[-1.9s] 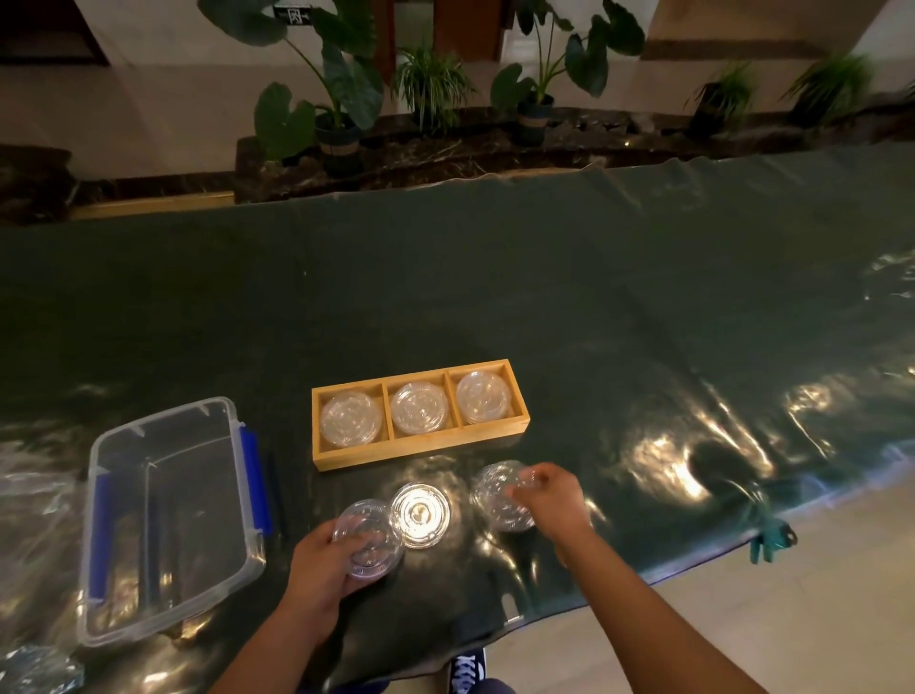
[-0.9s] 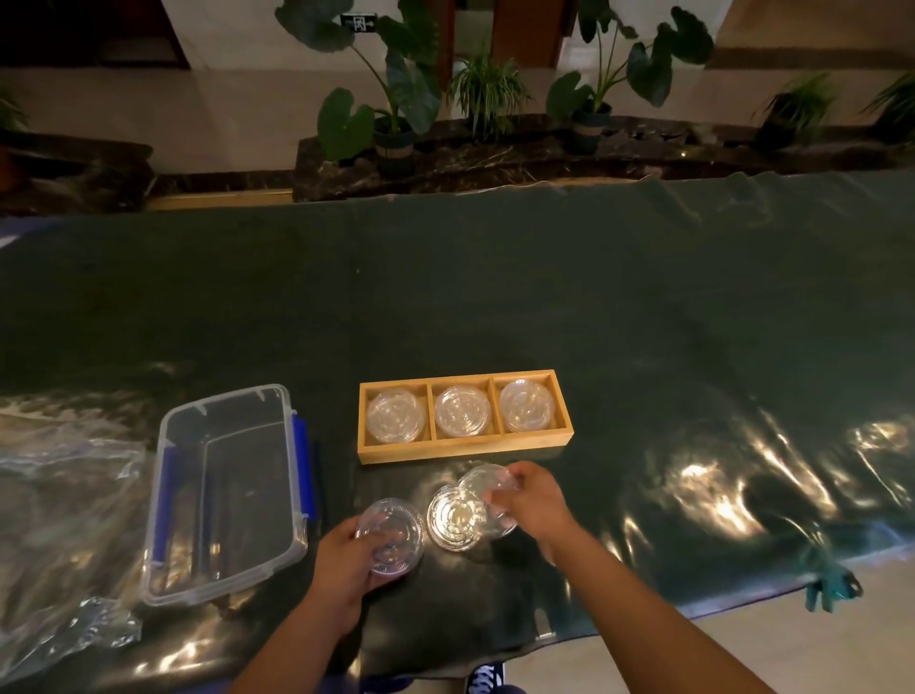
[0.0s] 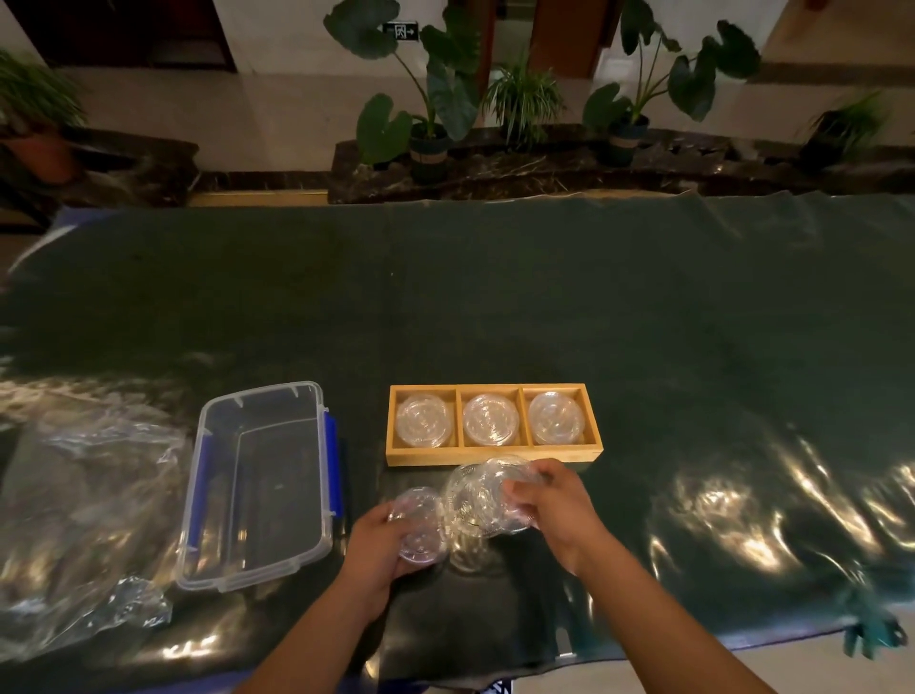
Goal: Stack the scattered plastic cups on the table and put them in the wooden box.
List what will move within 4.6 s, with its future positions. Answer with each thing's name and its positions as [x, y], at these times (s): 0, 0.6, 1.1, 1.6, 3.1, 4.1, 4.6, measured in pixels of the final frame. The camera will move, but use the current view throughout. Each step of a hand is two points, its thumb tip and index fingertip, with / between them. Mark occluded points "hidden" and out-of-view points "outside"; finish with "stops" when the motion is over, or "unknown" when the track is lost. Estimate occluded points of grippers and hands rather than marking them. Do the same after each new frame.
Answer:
clear plastic cup: [419, 525] [440, 517] [435, 481] [436, 491] [446, 460] [500, 406] [489, 419]
clear plastic cup: [473, 499] [453, 496] [435, 477] [436, 487] [446, 456] [500, 401] [489, 418]
clear plastic cup: [508, 494] [460, 517] [504, 481] [548, 472] [553, 418] [559, 412] [562, 409]
left hand: [429, 525]/[420, 508] [443, 491]/[445, 490] [428, 474]/[432, 462] [429, 481]/[433, 470] [443, 446]/[439, 433] [424, 462]/[409, 430] [417, 452]/[419, 435]
right hand: [504, 488]/[516, 473] [467, 536]/[459, 540] [495, 474]/[515, 454] [552, 460]/[556, 445] [568, 392]/[579, 381] [514, 393]/[523, 382] [505, 407]/[511, 388]

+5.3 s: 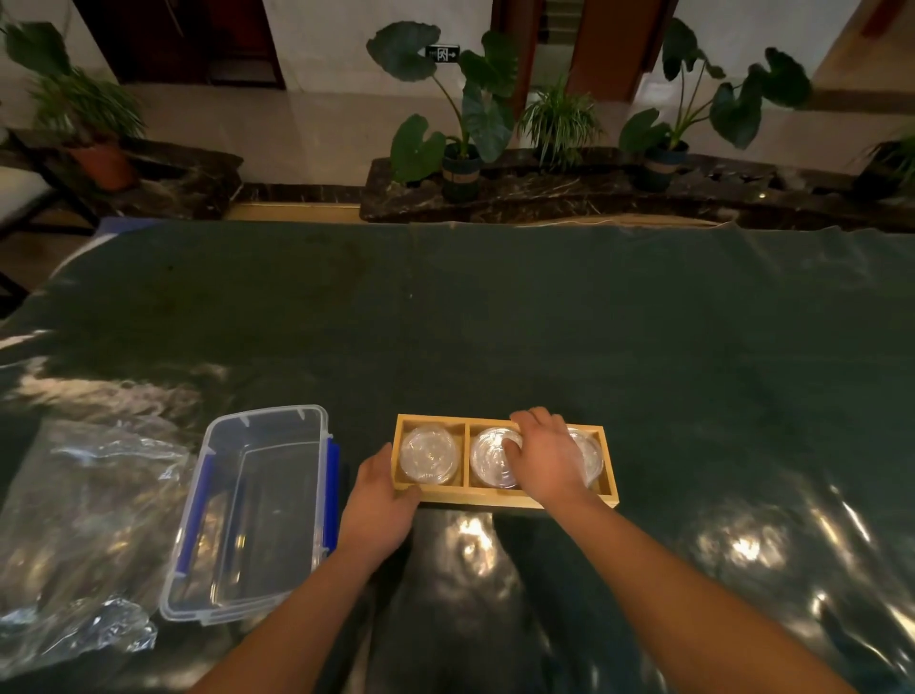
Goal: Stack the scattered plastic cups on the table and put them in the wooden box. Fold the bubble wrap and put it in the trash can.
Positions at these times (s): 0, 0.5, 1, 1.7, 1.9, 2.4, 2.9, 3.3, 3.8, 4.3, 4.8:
clear bubble wrap: [89, 541] [89, 541] [89, 541] [89, 541] [89, 541] [59, 556] outside [133, 404] [323, 328] [450, 312] [422, 388]
left hand: [418, 477]/[403, 442] [364, 435]/[333, 384] [213, 459]/[168, 409] [45, 545]/outside [51, 535]/outside [14, 564]/outside outside [44, 421]/[2, 407] [230, 429]/[277, 436] [306, 438]/[303, 444] [279, 363]/[286, 347]
right hand: [506, 438]/[512, 413] [447, 398]/[453, 363] [271, 407]/[272, 361] [120, 471]/[128, 438] [122, 458]/[137, 406] [105, 436]/[109, 442] [95, 373]/[71, 350] [174, 416]/[197, 425] [430, 398]/[412, 404] [517, 383]/[511, 374] [525, 349]/[510, 353]

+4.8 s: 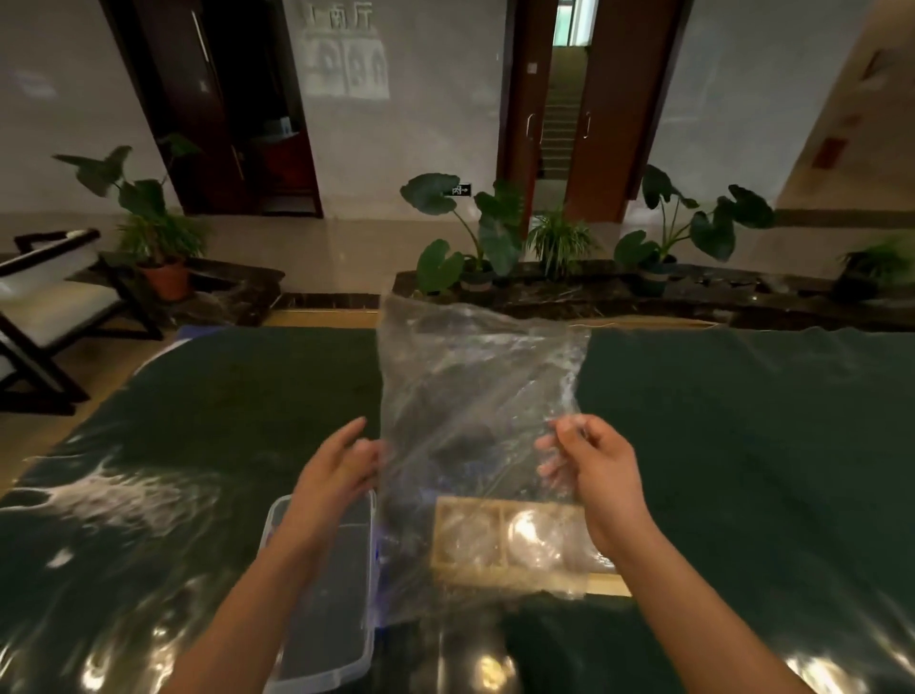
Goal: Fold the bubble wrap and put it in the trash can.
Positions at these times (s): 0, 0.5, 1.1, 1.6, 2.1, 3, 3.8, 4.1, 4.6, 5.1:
clear bubble wrap: [479, 458] [481, 497] [487, 584] [495, 536] [443, 493] [467, 469] [475, 507] [487, 493] [479, 507] [485, 521]
left hand: [378, 435]/[374, 425] [342, 449]/[365, 432] [462, 408]/[464, 414] [336, 429]/[316, 409] [356, 454]/[367, 454] [368, 503]/[381, 474] [391, 484]/[361, 442] [412, 535]/[410, 510] [414, 528]/[390, 473] [436, 521]/[440, 503]
right hand: [560, 426]/[548, 429] [575, 405]/[566, 414] [498, 459]/[492, 465] [571, 427]/[552, 432] [561, 481]/[550, 483] [562, 493]/[537, 456] [538, 503]/[543, 485] [550, 491]/[559, 473] [554, 506]/[558, 475] [542, 472]/[539, 451]

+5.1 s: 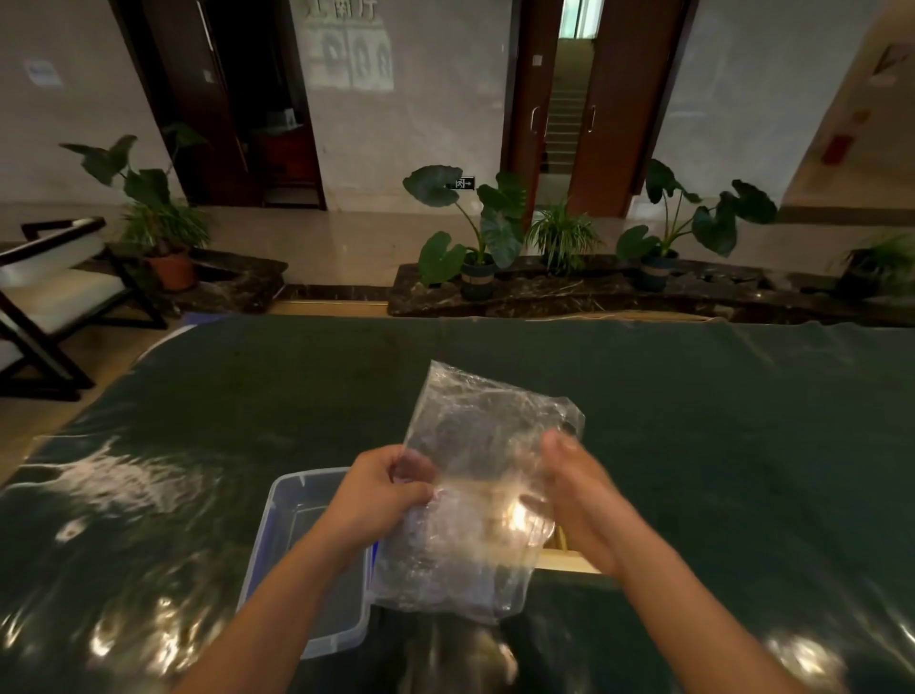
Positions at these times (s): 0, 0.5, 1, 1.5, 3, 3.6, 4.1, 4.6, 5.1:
clear bubble wrap: [475, 491] [483, 496] [480, 545] [481, 521] [466, 502] [480, 505] [479, 521] [441, 508] [270, 550]
left hand: [429, 494]/[433, 477] [412, 488]/[431, 470] [413, 463]/[432, 486] [445, 517]/[435, 437] [422, 479]/[433, 475] [430, 496]/[456, 475] [456, 529]/[446, 470] [419, 522]/[396, 474] [245, 581]/[248, 578]
right hand: [528, 444]/[529, 430] [522, 498]/[518, 485] [532, 505]/[511, 511] [519, 474]/[519, 468] [485, 524]/[486, 503] [506, 504]/[505, 475] [519, 519]/[497, 490] [472, 514]/[475, 490] [301, 536]/[311, 508]

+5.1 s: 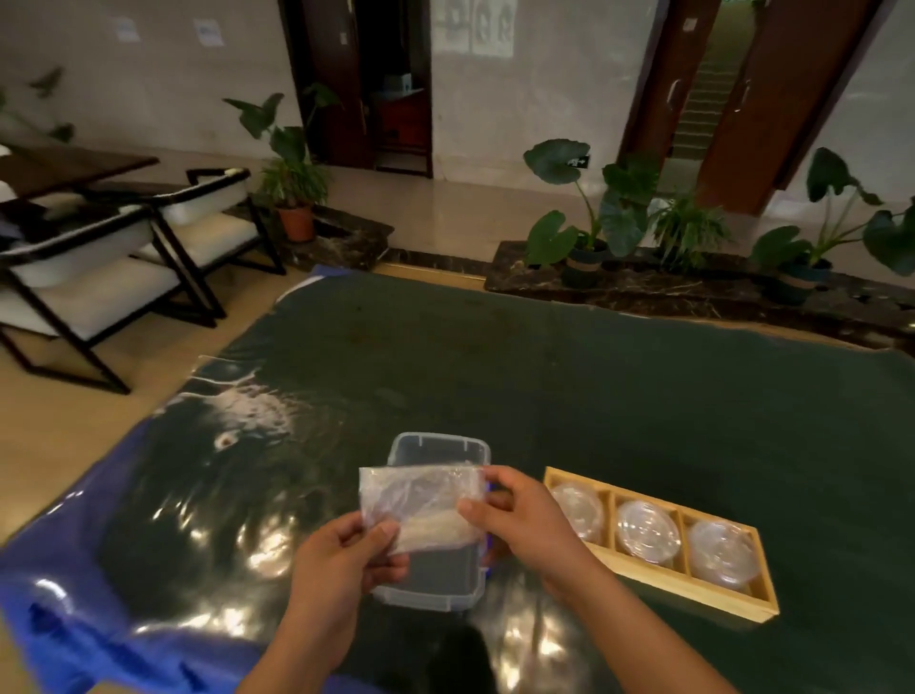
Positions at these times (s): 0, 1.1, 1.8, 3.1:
clear bubble wrap: [422, 507] outside outside outside
left hand: [395, 529]/[396, 526] outside outside outside
right hand: [457, 502]/[463, 477] [188, 647]/[185, 614] [177, 670]/[179, 624] [184, 656]/[181, 615]

